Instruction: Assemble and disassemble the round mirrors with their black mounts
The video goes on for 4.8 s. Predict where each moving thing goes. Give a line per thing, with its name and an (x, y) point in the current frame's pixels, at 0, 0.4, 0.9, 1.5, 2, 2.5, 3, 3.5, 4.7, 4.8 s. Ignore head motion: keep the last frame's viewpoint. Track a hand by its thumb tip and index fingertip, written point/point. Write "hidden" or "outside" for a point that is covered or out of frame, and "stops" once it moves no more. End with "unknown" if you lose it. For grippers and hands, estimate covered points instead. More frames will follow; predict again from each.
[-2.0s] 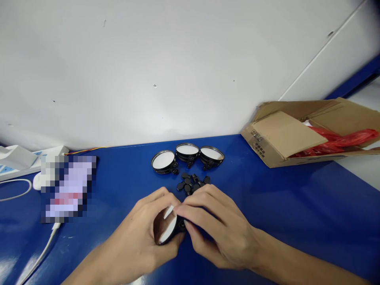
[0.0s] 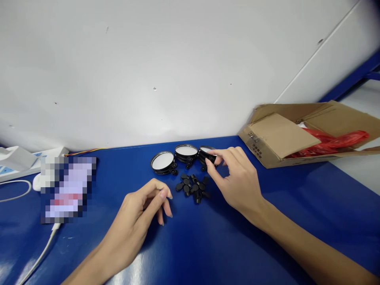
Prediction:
round mirror with black rim: (162, 161) (162, 161) (162, 161) (162, 161) (161, 167) (160, 169) (161, 169) (161, 169) (158, 199) (157, 200)
left hand: (169, 189)/(171, 204) (163, 190)/(153, 218) (159, 189)/(165, 177) (159, 189)/(161, 178) (159, 190)/(160, 187) (158, 188)/(153, 199) (164, 191)/(165, 166) (160, 187)/(166, 161) (161, 214)/(165, 181) (164, 213)/(165, 179)
right hand: (210, 159)/(208, 153) (210, 164)/(204, 161) (208, 168)/(201, 167) (207, 170)/(201, 171) (207, 171)/(201, 172) (206, 172)/(200, 173) (204, 173)/(200, 176) (203, 175)/(199, 179) (193, 202)/(197, 193) (193, 202)/(197, 194)

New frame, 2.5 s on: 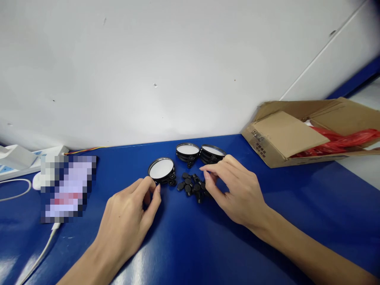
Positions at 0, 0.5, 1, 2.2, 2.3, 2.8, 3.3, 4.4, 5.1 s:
round mirror with black rim: (161, 169) (161, 169) (162, 169) (158, 199) (158, 200) (158, 197) (158, 192) (155, 204) (156, 206)
small black plastic mount: hidden hidden hidden (202, 197) (202, 198) (205, 196) (200, 200) (193, 202) (192, 202)
left hand: (159, 187)/(154, 199) (164, 191)/(165, 165) (161, 187)/(166, 160) (162, 214)/(166, 180) (165, 213)/(166, 178) (172, 211)/(164, 180) (172, 203)/(163, 173) (173, 207)/(160, 182) (176, 208)/(158, 186)
right hand: (208, 172)/(202, 173) (206, 173)/(202, 175) (205, 175)/(201, 179) (194, 202)/(199, 193) (194, 202)/(199, 194) (201, 206)/(203, 194) (198, 208)/(201, 201) (192, 210)/(184, 202) (187, 210)/(180, 199)

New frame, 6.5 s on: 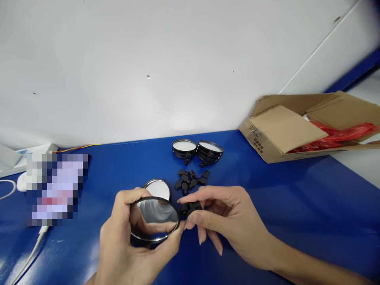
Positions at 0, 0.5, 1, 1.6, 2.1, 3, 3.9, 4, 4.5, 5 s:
round mirror with black rim: (154, 219) (155, 220) (154, 226) (153, 234) (157, 217) (161, 207) (195, 219) (193, 222) (176, 231) (176, 236)
round mirror with black rim: (156, 193) (156, 193) (156, 193) (156, 193) (156, 193) hidden (152, 194) (150, 191) stops
small black plastic mount: (192, 209) (195, 208) (194, 209) (193, 213) (193, 212) (191, 208) (211, 228) (210, 235) (203, 256) (204, 254)
right hand: (185, 217)/(177, 203) (184, 218)/(179, 201) (185, 219)/(179, 202) (182, 225)/(173, 209) (182, 222)/(174, 207) (189, 212)/(183, 203) (205, 219)/(219, 236) (205, 228)/(218, 244) (196, 253)/(206, 251) (182, 270)/(167, 235)

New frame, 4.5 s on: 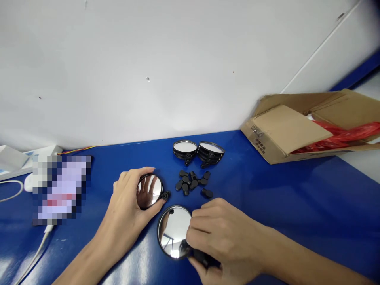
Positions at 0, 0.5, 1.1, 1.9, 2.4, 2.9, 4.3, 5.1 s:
round mirror with black rim: (176, 232) (176, 237) (180, 234) (184, 224) (182, 228) stops
round mirror with black rim: (150, 191) (150, 191) (150, 191) (151, 189) (150, 187) (149, 188) (164, 228) (164, 238)
small black plastic mount: (207, 193) (207, 193) (207, 193) (208, 193) (209, 193) (208, 191) (192, 209) (195, 213)
left hand: (158, 195)/(155, 173) (158, 195)/(155, 174) (159, 195)/(154, 174) (160, 195)/(151, 168) (163, 192)/(148, 165) (164, 194)/(149, 167) (170, 223)/(175, 204) (169, 226)/(184, 219)
right hand: (196, 255)/(206, 253) (183, 271)/(167, 236) (183, 264)/(165, 221) (180, 234)/(177, 197) (199, 194)/(216, 193) (200, 192)/(207, 189) (181, 192)/(195, 209) (183, 188)/(197, 208)

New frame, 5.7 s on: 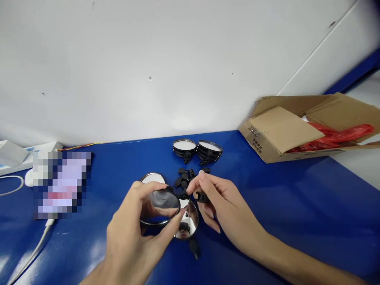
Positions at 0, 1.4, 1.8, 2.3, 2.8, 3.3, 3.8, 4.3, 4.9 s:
round mirror with black rim: (184, 219) (184, 219) (184, 219) (184, 219) (184, 219) (184, 219) (184, 211) (189, 210) (192, 205)
round mirror with black rim: (160, 207) (160, 207) (163, 212) (161, 208) (162, 199) (159, 201) (160, 232) (158, 227) (159, 223)
small black plastic mount: (194, 248) (194, 248) (194, 248) (194, 248) (194, 248) (194, 248) (193, 237) (201, 234) hidden
small black plastic mount: (201, 196) (187, 197) (189, 200) (188, 200) (189, 201) (182, 216) (176, 264) (172, 259) (171, 254)
left hand: (175, 205)/(164, 187) (174, 206)/(165, 189) (177, 211)/(169, 193) (179, 209)/(162, 186) (178, 207)/(162, 177) (165, 214)/(173, 181) (150, 247)/(178, 218) (145, 244)/(175, 218) (146, 242)/(175, 212)
right hand: (194, 171)/(190, 198) (182, 196)/(181, 200) (180, 200)/(178, 203) (180, 202)/(174, 201) (185, 205)/(183, 200) (185, 226)/(182, 199) (183, 236)/(179, 209) (187, 228)/(182, 206) (185, 219)/(184, 193)

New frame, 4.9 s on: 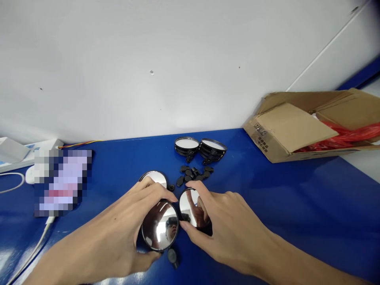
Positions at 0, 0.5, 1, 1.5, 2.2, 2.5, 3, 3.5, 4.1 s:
round mirror with black rim: (160, 225) (159, 232) (159, 232) (159, 237) (161, 223) (161, 220) (164, 218) (166, 215) (165, 215)
round mirror with black rim: (154, 183) (150, 183) (144, 178) stops
small black plastic mount: hidden hidden hidden (202, 244) (202, 245) (202, 244) (201, 242) (197, 237) (202, 239)
small black plastic mount: (173, 257) (174, 264) (174, 264) (171, 278) (178, 249) (178, 247) (175, 249) (175, 246) (172, 248)
left hand: (147, 243)/(177, 213) (163, 202)/(169, 184) (160, 199)/(165, 185) (163, 270)/(172, 217) (167, 244)/(173, 210) (168, 242)/(173, 206) (169, 241)/(173, 200) (168, 232)/(174, 197) (167, 234)/(172, 197)
right hand: (187, 220)/(186, 193) (188, 215)/(187, 193) (187, 215)/(187, 193) (186, 217)/(188, 195) (187, 217)/(188, 195) (187, 217)/(188, 195) (186, 214)/(187, 194) (185, 211)/(185, 188) (191, 210)/(191, 195)

